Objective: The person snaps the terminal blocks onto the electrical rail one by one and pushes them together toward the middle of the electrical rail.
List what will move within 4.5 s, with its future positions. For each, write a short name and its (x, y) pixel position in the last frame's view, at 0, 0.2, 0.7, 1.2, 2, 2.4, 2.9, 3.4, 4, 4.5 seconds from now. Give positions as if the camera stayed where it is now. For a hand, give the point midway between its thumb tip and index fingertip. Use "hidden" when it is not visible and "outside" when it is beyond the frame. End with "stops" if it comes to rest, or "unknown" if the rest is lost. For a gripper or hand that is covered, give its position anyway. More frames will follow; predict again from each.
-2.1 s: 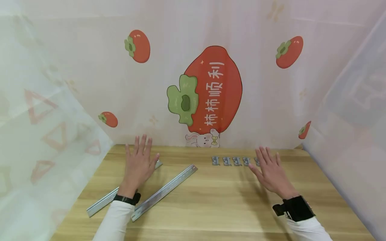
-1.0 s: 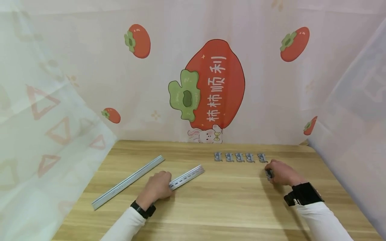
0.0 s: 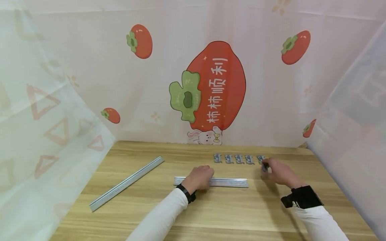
small gray terminal block: (265, 166) (257, 158) (247, 156) (235, 163) (213, 170) (212, 174) (213, 175) (213, 176) stops
right hand: (259, 170) (252, 158) (245, 154) (231, 163) (208, 170) (209, 173) (209, 173) (208, 177) (208, 177) (213, 170)

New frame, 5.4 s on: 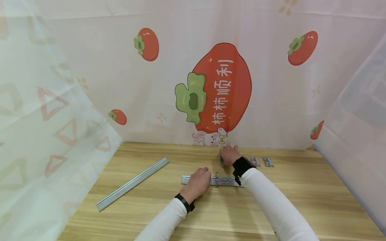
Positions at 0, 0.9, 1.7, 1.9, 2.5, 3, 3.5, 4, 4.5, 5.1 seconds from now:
small gray terminal block: (222, 160) (224, 159) (225, 175) (224, 177) stops
right hand: (220, 165) (220, 163) (223, 176) (221, 177) (221, 180) (221, 180) (231, 165) (231, 164) stops

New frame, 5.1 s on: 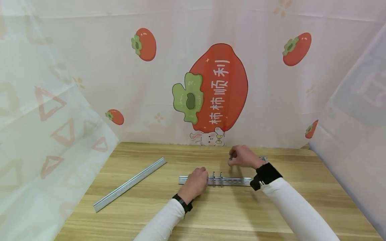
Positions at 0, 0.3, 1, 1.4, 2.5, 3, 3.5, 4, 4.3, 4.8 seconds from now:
small gray terminal block: (230, 159) (230, 164) (233, 178) (231, 179) (232, 179) (232, 179) (224, 179) (218, 179) stops
right hand: (227, 161) (226, 165) (229, 178) (229, 179) (233, 183) (233, 183) (223, 183) (217, 184) stops

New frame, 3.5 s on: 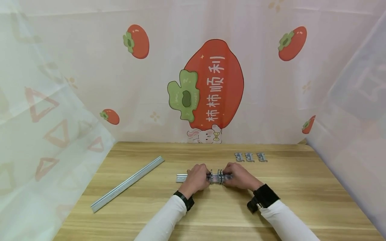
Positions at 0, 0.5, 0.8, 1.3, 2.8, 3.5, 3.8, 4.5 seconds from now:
silver slotted metal rail: (212, 179) (213, 179) (212, 178) (213, 179) (211, 173) (211, 167) stops
small gray terminal block: (211, 177) (212, 177) (212, 177) (211, 177) (209, 171) (210, 165) stops
small gray terminal block: (219, 177) (214, 177) (213, 177) (213, 177) (211, 171) (211, 165) stops
small gray terminal block: (221, 177) (216, 177) (215, 177) (215, 177) (212, 171) (213, 165) stops
left hand: (207, 180) (206, 183) (205, 182) (206, 184) (175, 177) (177, 170) (177, 170) (135, 177)
right hand: (220, 181) (214, 182) (214, 182) (214, 181) (240, 175) (238, 168) (239, 168) (251, 185)

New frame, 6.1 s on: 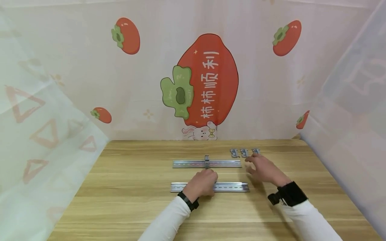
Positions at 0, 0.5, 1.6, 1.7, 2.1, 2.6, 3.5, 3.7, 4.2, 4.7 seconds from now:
small gray terminal block: (235, 153) (235, 153) (232, 153) (232, 153) (232, 153) (224, 150) (215, 173) (212, 176) (211, 183) (212, 185)
left hand: (208, 191) (209, 192) (195, 190) (198, 190) (203, 190) stops
right hand: (244, 167) (232, 151) (229, 155) (229, 154) (229, 155) (219, 149) (212, 174) (208, 176) (208, 183) (208, 186)

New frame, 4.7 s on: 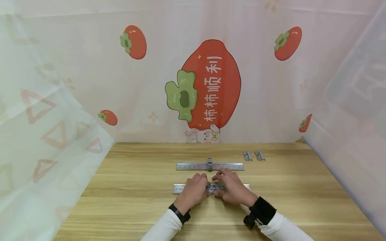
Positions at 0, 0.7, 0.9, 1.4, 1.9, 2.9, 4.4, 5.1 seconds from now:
small gray terminal block: (247, 156) (247, 156) (247, 156) (247, 156) (247, 156) (246, 153) (228, 169) (217, 184)
right hand: (211, 188) (212, 187) (215, 189) (211, 191) (217, 183) (244, 154) (225, 170) (214, 184)

